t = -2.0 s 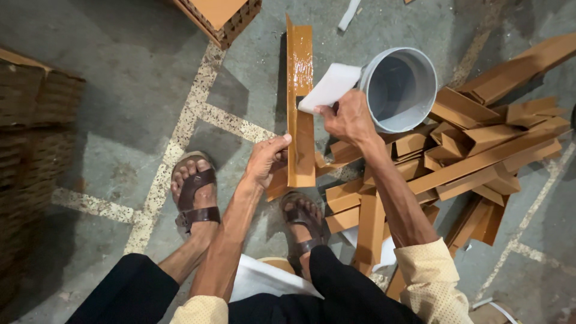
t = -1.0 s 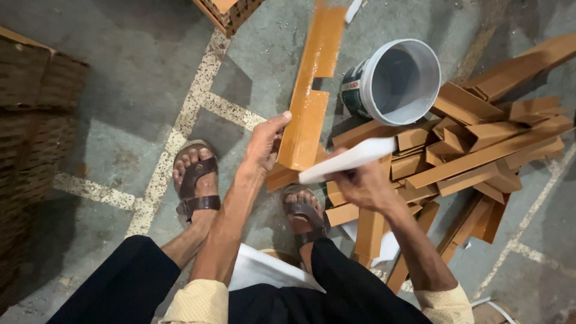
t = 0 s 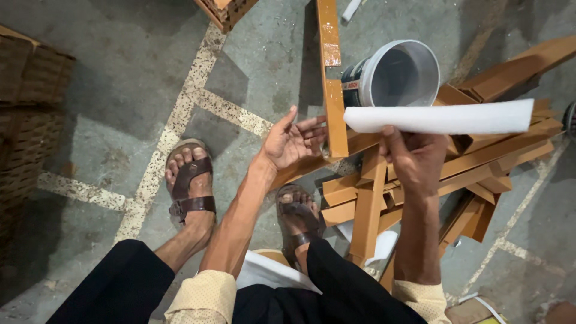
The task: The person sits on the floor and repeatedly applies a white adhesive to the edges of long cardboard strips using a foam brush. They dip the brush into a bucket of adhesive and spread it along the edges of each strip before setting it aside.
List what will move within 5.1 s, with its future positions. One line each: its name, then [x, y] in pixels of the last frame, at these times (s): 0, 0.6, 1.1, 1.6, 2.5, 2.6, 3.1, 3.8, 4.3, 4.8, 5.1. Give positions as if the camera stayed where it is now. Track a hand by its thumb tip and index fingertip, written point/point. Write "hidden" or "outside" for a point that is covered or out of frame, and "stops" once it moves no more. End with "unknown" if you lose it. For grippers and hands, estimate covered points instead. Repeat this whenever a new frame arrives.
white foam strip: [438, 118] [364, 91] [356, 129] [341, 70] [371, 134] [349, 139] [393, 161] [459, 158] [427, 66] [404, 66] [448, 65]
notched cardboard angle strip: [331, 74] [319, 75] [320, 75] [319, 76] [320, 75] [323, 72] [371, 30] outside stops
notched cardboard angle strip: [324, 157] [324, 157] [324, 157] [324, 157] [324, 157] [324, 157] [324, 157] [340, 140] [352, 144] [326, 145] [300, 144]
left hand: [292, 106]/[323, 119] [297, 114]/[309, 118] [300, 114]/[306, 126] [302, 114]/[309, 122] [299, 112]/[306, 114] [299, 114]/[303, 109] [305, 79]/[307, 50] [310, 152]/[290, 140] [286, 154]/[293, 140] [275, 162]/[256, 135] [267, 165]/[256, 134]
right hand: [385, 123]/[385, 122] [349, 103]/[346, 93] [352, 147]/[343, 141] [337, 91]/[334, 86] [356, 143]/[345, 134] [347, 148]/[335, 136] [370, 166]/[367, 161] [421, 144]/[426, 137] [414, 78]/[417, 66] [392, 84]/[394, 80] [433, 80]/[426, 78]

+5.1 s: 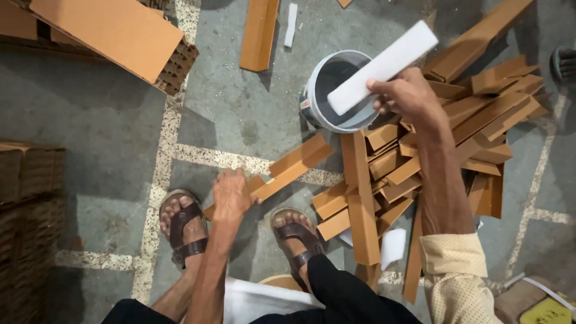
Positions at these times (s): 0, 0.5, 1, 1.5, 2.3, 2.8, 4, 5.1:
white foam strip: [383, 67] [404, 82] [387, 95] [401, 81] [305, 149] [347, 104] [388, 31] [403, 41]
notched cardboard angle strip: [270, 178] [276, 174] [247, 151] [250, 117] [276, 103] [270, 124] [297, 137] [295, 134]
left hand: [257, 201]/[239, 176] [224, 198]/[223, 187] [199, 119]/[203, 114] [193, 75]/[227, 71] [257, 108]/[263, 89] [273, 160]/[279, 145] [280, 186]/[278, 147] [276, 183]/[277, 143]
right hand: [373, 86]/[369, 84] [403, 88]/[394, 92] [389, 101]/[385, 104] [413, 92]/[402, 89] [286, 137]/[288, 127] [313, 102]/[320, 91] [361, 59]/[351, 54] [388, 30]/[379, 32]

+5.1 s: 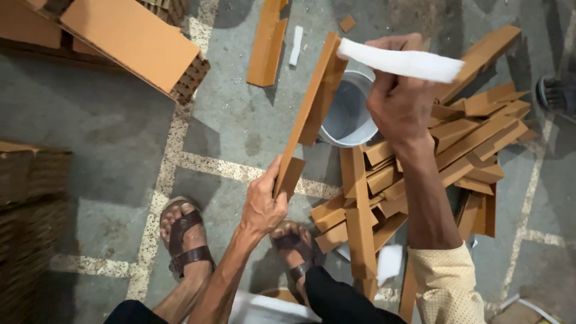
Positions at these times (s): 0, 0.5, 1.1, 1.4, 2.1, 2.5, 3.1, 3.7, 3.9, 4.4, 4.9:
white foam strip: [400, 61] [407, 43] [405, 60] [404, 46] [351, 89] [330, 108] [327, 110] [303, 135] [283, 150] [281, 192] [259, 140]
notched cardboard angle strip: [300, 142] [300, 143] [300, 142] [300, 142] [290, 146] [285, 146] [282, 148] [268, 152] [267, 152] [246, 146] [244, 150]
left hand: [278, 190]/[280, 152] [278, 192]/[279, 153] [278, 192]/[281, 151] [277, 193]/[279, 151] [274, 190]/[271, 155] [272, 189]/[268, 155] [281, 172]/[275, 159] [258, 163]/[263, 174] [256, 163]/[261, 167] [242, 164]/[245, 161] [242, 166]/[252, 172]
right hand: [387, 51]/[379, 52] [384, 45]/[373, 43] [374, 45]/[372, 43] [372, 44]/[369, 48] [332, 102]/[324, 100] [317, 123]/[312, 124] [318, 130]/[312, 128] [297, 150]/[291, 148] [283, 157]/[275, 152] [285, 200]/[271, 196] [264, 151]/[259, 144]

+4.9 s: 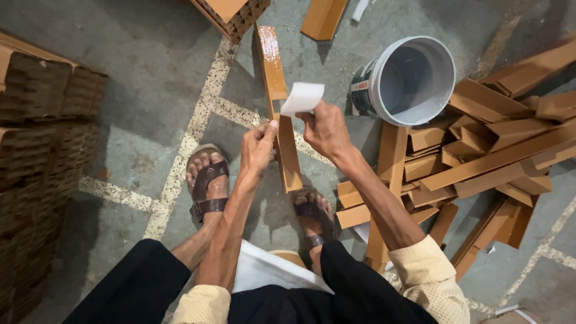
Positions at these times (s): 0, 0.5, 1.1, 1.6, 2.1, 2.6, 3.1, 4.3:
white foam strip: [301, 98] [305, 90] [303, 139] [308, 92] [314, 80] [325, 76] [296, 112] [319, 162]
notched cardboard angle strip: [278, 107] [277, 107] [275, 105] [276, 104] [274, 102] [275, 103] [275, 102] [274, 92]
right hand: [304, 112]/[301, 103] [289, 112]/[292, 106] [304, 160]/[297, 153] [303, 109]/[298, 101] [305, 101]/[303, 95] [312, 101]/[312, 95] [303, 132]/[294, 130] [301, 175]/[302, 167]

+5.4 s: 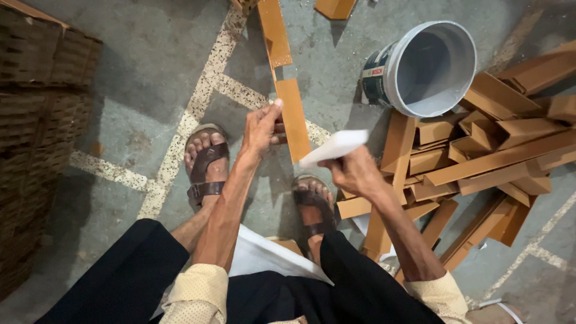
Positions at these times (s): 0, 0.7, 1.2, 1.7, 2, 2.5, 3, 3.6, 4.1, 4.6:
white foam strip: [335, 148] [330, 176] [324, 166] [347, 139] [347, 174] [548, 90] [421, 54] [487, 54] [459, 94] [412, 95]
notched cardboard angle strip: [284, 75] [283, 74] [285, 75] [286, 73] [286, 72] [251, 127] [210, 80] [227, 73] [251, 70] [259, 59]
left hand: [278, 101]/[290, 113] [279, 100]/[290, 113] [279, 101]/[290, 112] [277, 103]/[289, 112] [276, 100]/[287, 105] [245, 107]/[254, 85] [134, 74]/[160, 84] [125, 89]/[111, 28] [171, 108]/[155, 18] [221, 91]/[207, 19]
right hand: [328, 159]/[320, 153] [323, 175]/[315, 166] [315, 172]/[309, 158] [335, 139]/[325, 132] [339, 178]/[328, 170] [476, 94]/[490, 85] [412, 70]/[420, 52] [466, 71]/[459, 68] [454, 95]/[450, 98] [367, 104]/[369, 90]

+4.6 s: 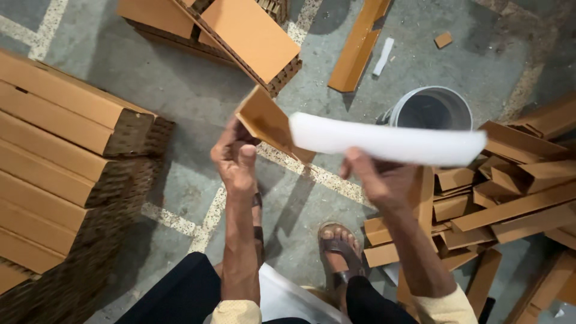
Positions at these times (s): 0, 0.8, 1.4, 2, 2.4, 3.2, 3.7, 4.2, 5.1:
white foam strip: [387, 142] [366, 191] [387, 172] [396, 174] [407, 187] [389, 192] [363, 193] [399, 142] [357, 63]
notched cardboard angle strip: [275, 129] [327, 151] [330, 156] [332, 159] [331, 158] [337, 166] [331, 152] [328, 160] [321, 164]
left hand: [249, 150]/[244, 109] [317, 143]/[313, 109] [321, 143]/[317, 113] [324, 147]/[321, 115] [323, 146]/[320, 113] [333, 153]/[331, 117] [318, 151]/[322, 136] [314, 164]/[322, 156] [304, 170]/[317, 172]
right hand: [354, 152]/[354, 142] [346, 178]/[349, 174] [362, 150]/[364, 140] [370, 152]/[374, 142] [373, 164]/[380, 145] [365, 177]/[362, 151] [353, 187]/[345, 171] [371, 147]/[371, 138] [356, 80]/[360, 69]

